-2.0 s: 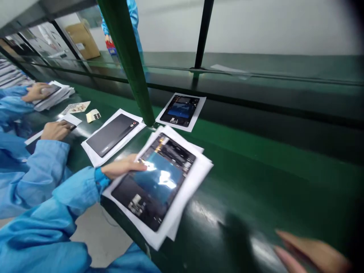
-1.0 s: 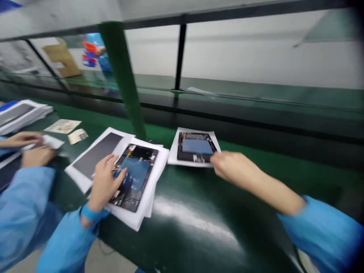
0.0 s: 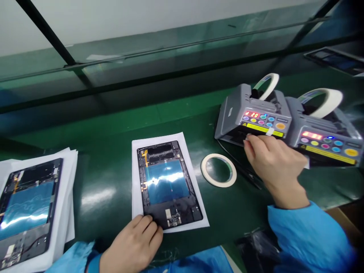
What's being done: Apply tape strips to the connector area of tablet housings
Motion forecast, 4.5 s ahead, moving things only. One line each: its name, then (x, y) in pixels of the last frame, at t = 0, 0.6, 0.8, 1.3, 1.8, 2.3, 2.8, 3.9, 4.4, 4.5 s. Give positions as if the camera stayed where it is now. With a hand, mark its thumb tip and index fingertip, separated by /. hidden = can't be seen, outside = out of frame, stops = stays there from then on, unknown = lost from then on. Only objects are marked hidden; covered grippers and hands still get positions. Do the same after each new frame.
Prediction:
small white tape strip: (248, 137) (178, 151) (178, 150) (178, 152) (178, 153) (178, 154) (178, 155) stops
left hand: (157, 233)/(161, 230) (174, 172)/(168, 174) (175, 160)/(171, 163) (174, 158)/(173, 163) (174, 158)/(173, 163) (175, 157)/(173, 163) stops
right hand: (247, 146)/(247, 140) (182, 151)/(180, 149) (183, 152)/(180, 150) (182, 153)/(181, 151) (182, 154)/(180, 151) (181, 153)/(179, 152) (181, 153)/(178, 154) (180, 153)/(180, 154) (183, 161)/(179, 156) (182, 163)/(178, 155)

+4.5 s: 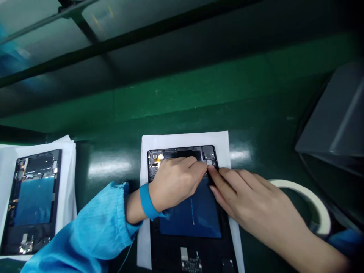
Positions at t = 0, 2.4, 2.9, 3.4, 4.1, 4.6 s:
small white tape strip: hidden hidden (161, 157) (158, 159) (156, 163) (155, 166)
left hand: (205, 170)/(199, 174) (158, 189)/(161, 179) (162, 184)/(161, 165) (161, 184)/(161, 167) (160, 186)/(159, 173) (162, 187)/(155, 168)

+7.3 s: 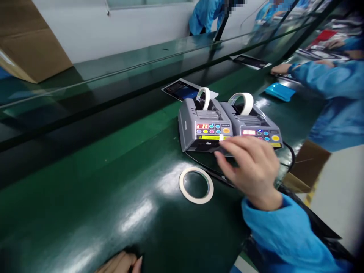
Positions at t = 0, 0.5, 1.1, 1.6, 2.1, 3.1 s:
right hand: (214, 154)/(213, 145) (222, 148)/(221, 142) (197, 196)/(189, 194) (171, 223)/(170, 216) (197, 175)/(197, 174) (183, 192)/(191, 189)

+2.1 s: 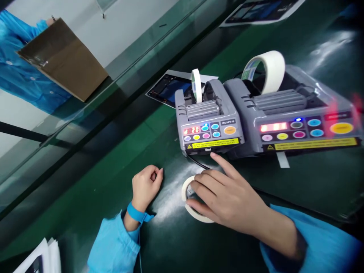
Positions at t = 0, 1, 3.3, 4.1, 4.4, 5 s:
black tablet housing on white sheet: (169, 89) (169, 89) (145, 265) (149, 247) stops
thin black tweezers: hidden hidden (220, 231) (184, 194) (185, 194) (182, 190)
left hand: (160, 170)/(158, 178) (160, 171)/(158, 179) outside (153, 222)/(152, 207) (153, 224)/(156, 206) (149, 214)/(153, 207)
right hand: (189, 195)/(194, 191) (182, 208)/(192, 205) (189, 264)/(181, 255) (152, 200)/(147, 199) stops

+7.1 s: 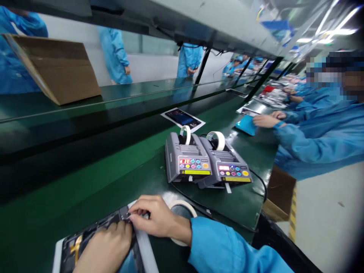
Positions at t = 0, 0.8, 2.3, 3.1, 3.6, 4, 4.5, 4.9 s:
small white tape strip: hidden (139, 249) (138, 254) (138, 257) (138, 256) (138, 257) (137, 257) (140, 261)
left hand: (116, 231)/(126, 230) (132, 238)/(136, 244) (129, 240)/(132, 246) stops
right hand: (132, 214)/(129, 212) (144, 241)/(138, 228) (143, 246)/(136, 230) (144, 248)/(137, 231) (143, 246)/(136, 233) (144, 247)/(137, 233) (143, 249)/(135, 234) (142, 253)/(136, 236)

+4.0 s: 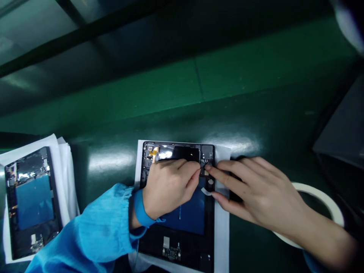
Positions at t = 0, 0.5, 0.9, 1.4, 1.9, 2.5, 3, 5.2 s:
small white tape strip: (206, 192) (205, 191) (205, 195) (207, 165) (206, 164) (206, 164) (206, 163) (209, 167)
left hand: (196, 169)/(198, 172) (198, 169)/(199, 172) (198, 170)/(197, 172) (197, 168)/(197, 171) (197, 168)/(195, 173) (197, 168)/(195, 173) (197, 168)/(195, 174) (191, 177)/(192, 172)
right hand: (216, 188)/(208, 169) (213, 188)/(205, 168) (211, 191)/(206, 171) (216, 169)/(215, 161) (215, 168)/(215, 161) (214, 169)/(216, 162) (213, 167)/(215, 161) outside

